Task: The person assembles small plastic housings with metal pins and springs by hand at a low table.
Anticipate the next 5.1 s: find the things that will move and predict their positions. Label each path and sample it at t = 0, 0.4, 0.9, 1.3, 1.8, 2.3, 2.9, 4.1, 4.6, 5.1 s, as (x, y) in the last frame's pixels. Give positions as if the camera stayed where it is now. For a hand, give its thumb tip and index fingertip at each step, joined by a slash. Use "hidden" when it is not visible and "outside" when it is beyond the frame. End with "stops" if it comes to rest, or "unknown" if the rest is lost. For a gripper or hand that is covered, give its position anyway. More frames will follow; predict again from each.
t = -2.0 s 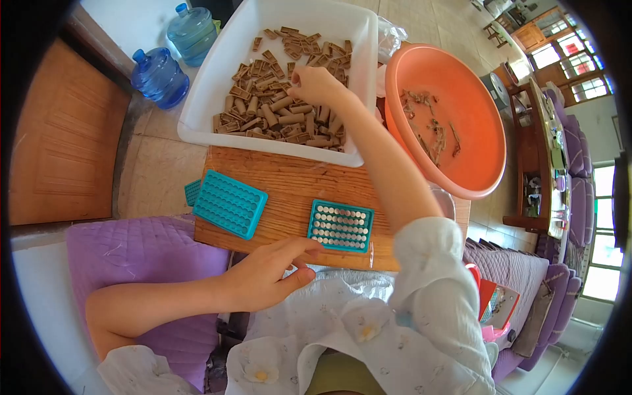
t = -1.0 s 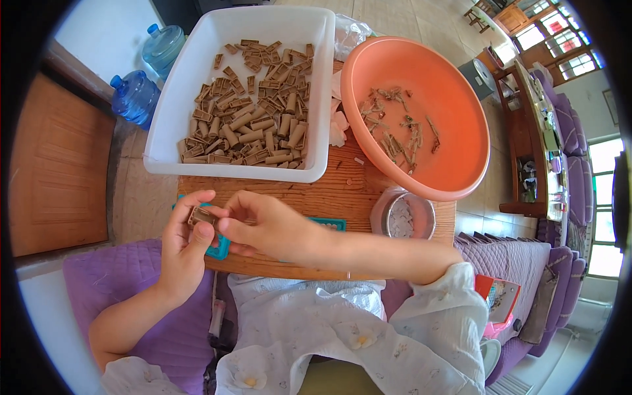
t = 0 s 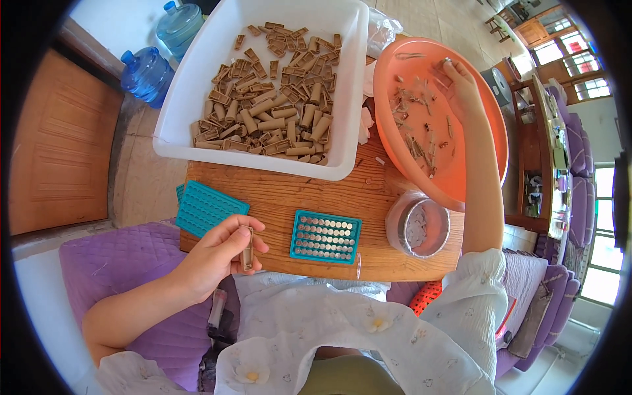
tan plastic housing half: (247, 250) (260, 267) (268, 278) (271, 275) (250, 293) (246, 283) (247, 256) (256, 247) (252, 242) (261, 245)
LED wire string with switch: (443, 73) (462, 92) (478, 121) (494, 123) (289, 286) (280, 280) (274, 259) (257, 249) (252, 239) (260, 241)
left hand: (247, 227)/(262, 230) (268, 251)/(278, 251) (279, 269)/(285, 266) (279, 272)/(286, 269) (285, 306)/(285, 275) (276, 293)/(278, 275) (239, 239)/(259, 235) (260, 261)/(269, 221) (241, 232)/(253, 212) (249, 235)/(265, 215)
right hand: (446, 65)/(439, 64) (463, 89)/(459, 87) (478, 119)/(478, 116) (501, 120)/(498, 119) (307, 291)/(301, 286) (283, 289)/(294, 281) (276, 265)/(286, 262) (267, 268)/(269, 260) (267, 260)/(279, 223) (275, 263)/(283, 222)

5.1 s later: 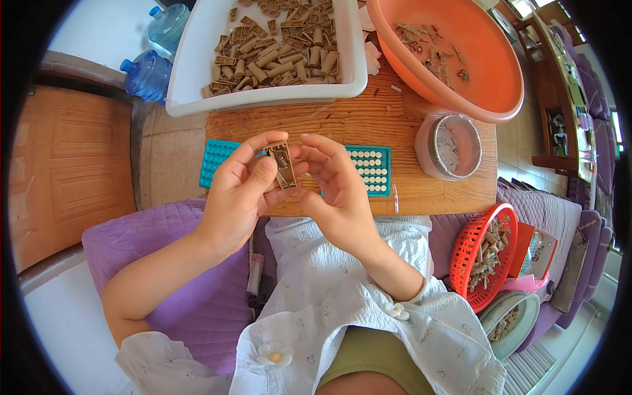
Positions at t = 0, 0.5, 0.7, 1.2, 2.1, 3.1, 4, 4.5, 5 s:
tan plastic housing half: (282, 166) (303, 182) (304, 193) (310, 199) (299, 200) (306, 204) (309, 213) (305, 206) (299, 201)
LED wire string with switch: (281, 163) (302, 187) (302, 191) (308, 194) (305, 203) (306, 200) (309, 207) (305, 203) (299, 201)
silver button battery: hidden hidden hidden (384, 168) (300, 195) hidden hidden hidden hidden
silver button battery: hidden hidden hidden hidden (384, 169) (314, 202) (311, 211) hidden hidden
silver button battery: hidden hidden hidden hidden hidden (377, 186) (382, 187) (311, 203) hidden
left hand: (268, 154)/(283, 136) (300, 194)/(303, 161) (305, 197)/(311, 167) (311, 202)/(318, 175) (300, 192)/(313, 184) (309, 209)/(314, 190) (309, 215)/(320, 201) (308, 214)/(314, 195) (301, 208)/(305, 189)
right hand: (302, 189)/(303, 139) (296, 191)/(305, 163) (359, 176)/(361, 161) (389, 172)/(390, 165) (392, 177)/(390, 165) (316, 206)/(318, 200) (388, 190)/(388, 183) (317, 208)/(322, 203) (311, 208)/(314, 204)

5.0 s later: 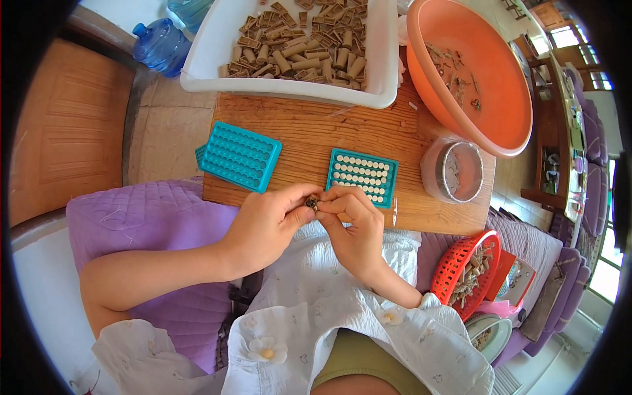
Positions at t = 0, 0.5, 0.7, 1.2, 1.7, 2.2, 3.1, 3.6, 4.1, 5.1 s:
tan plastic housing half: (311, 203) (317, 224) (318, 226) (325, 234) (317, 212) (313, 209) (321, 174) (360, 159) (354, 158) (357, 194)
LED wire string with switch: (311, 203) (320, 224) (321, 223) (329, 232) (320, 210) (321, 194) (324, 164) (365, 151) (348, 149) (310, 146)
tan plastic housing cover: hidden hidden hidden hidden hidden outside (363, 80) (382, 118) (373, 155) (367, 198)
left hand: (313, 210)/(318, 191) (329, 236)/(333, 226) (327, 231)/(333, 227) (332, 242)/(337, 233) (327, 219)/(329, 204) (325, 212)/(325, 196) (317, 160)/(334, 156) (352, 158)/(368, 131) (354, 181)/(363, 142) (366, 226)/(363, 173)
right hand: (321, 212)/(326, 208) (333, 231)/(317, 186) (342, 186)/(317, 150) outside outside outside (372, 90)/(375, 76) (377, 137)/(381, 122) (344, 182)/(361, 156) (300, 202)/(306, 198)

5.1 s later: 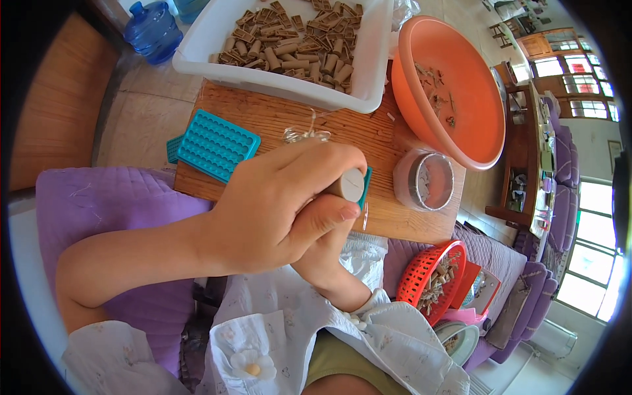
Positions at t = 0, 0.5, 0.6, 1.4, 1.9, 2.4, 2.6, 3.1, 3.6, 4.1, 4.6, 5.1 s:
tan plastic housing half: (346, 183) (294, 142) (300, 155) (289, 176) (308, 177) (315, 180) (316, 181) (317, 181) (317, 181) (317, 182) (308, 188) (307, 193)
LED wire string with switch: (304, 133) (312, 179) (314, 187) (311, 203) (310, 211) (311, 212) (312, 212) (314, 213) (312, 212) (309, 211) hidden hidden
tan plastic housing cover: (355, 188) (300, 147) (306, 156) (294, 179) (312, 178) (319, 181) (320, 183) (321, 182) (321, 182) (320, 183) (311, 189) (310, 193)
clear plastic insulating tab: hidden hidden hidden hidden hidden (438, 167) (385, 172) (335, 164) (333, 165) (335, 167) (324, 175) (322, 181)
left hand: (357, 211)/(355, 162) (305, 124)/(316, 124) (304, 130)/(317, 141) (294, 147)/(312, 162) (301, 150)/(318, 159) (314, 159)/(320, 155) (315, 160)/(322, 157) (316, 158)/(328, 165) (317, 157)/(328, 160) (319, 162)/(326, 165) (313, 170)/(318, 173) (311, 169)/(317, 181)
right hand: (286, 189)/(291, 187) (418, 197)/(410, 177) (427, 185)/(428, 174) (431, 175)/(428, 170) (425, 171)/(427, 163) (435, 168)/(434, 163) (394, 168)/(392, 165) (345, 167)/(343, 162) (338, 168)/(338, 162) (339, 170)/(343, 167) (326, 170)/(327, 170) (325, 173)/(329, 179)

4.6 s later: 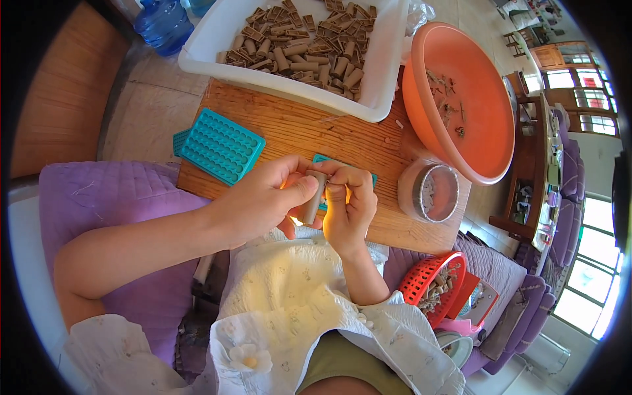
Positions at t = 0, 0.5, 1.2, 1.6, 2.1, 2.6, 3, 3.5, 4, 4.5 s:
tan plastic housing half: (310, 197) (309, 202) (427, 234) hidden hidden hidden hidden hidden hidden hidden
tan plastic housing cover: (313, 198) (312, 203) (426, 236) hidden hidden hidden hidden hidden hidden hidden
tan plastic housing half: hidden hidden hidden hidden hidden hidden (325, 36) (319, 134) (348, 156) (353, 167)
LED wire string with switch: hidden hidden hidden (459, 81) (444, 79) (487, 78) (527, 135) (398, 136) (364, 164) (366, 180)
left hand: (316, 180)/(322, 182) (314, 179)/(320, 190) (316, 157)/(326, 158) (304, 133)/(311, 135) (322, 44)/(316, 44) (300, 59)/(301, 49) (322, 44)/(327, 31) (325, 126)/(347, 131) (355, 197)/(356, 138) (360, 214)/(362, 140)
right hand: (330, 178)/(331, 178) (329, 183)/(332, 189) (429, 247)/(438, 237) (482, 272)/(487, 251) (440, 90)/(443, 83) (487, 77)/(480, 74) (521, 129)/(516, 120) (407, 128)/(383, 114) (357, 179)/(378, 173) (354, 189)/(383, 195)

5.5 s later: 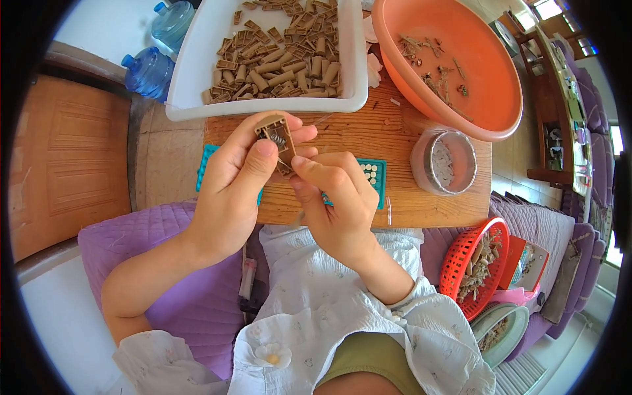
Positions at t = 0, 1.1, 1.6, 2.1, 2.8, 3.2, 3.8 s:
tan plastic housing half: (276, 144) (280, 140) (301, 164) (308, 163) (314, 188) (318, 188) (309, 202)
LED wire string with switch: (278, 142) (285, 137) (305, 159) (309, 170) (314, 176) (317, 180) (310, 192)
silver button battery: hidden hidden hidden hidden (376, 168) (380, 165) (311, 197)
left hand: (267, 135)/(294, 120) (257, 124)/(281, 100) (281, 139)/(314, 120) (306, 178)/(319, 147) (315, 179)/(325, 161) (321, 190)/(331, 166) (310, 196)/(324, 183)
right hand: (298, 176)/(298, 153) (297, 173)/(318, 123) (317, 192)/(313, 136) (304, 186)/(314, 133) (380, 166)/(378, 156) (381, 169)/(381, 163) (373, 178)/(374, 160)

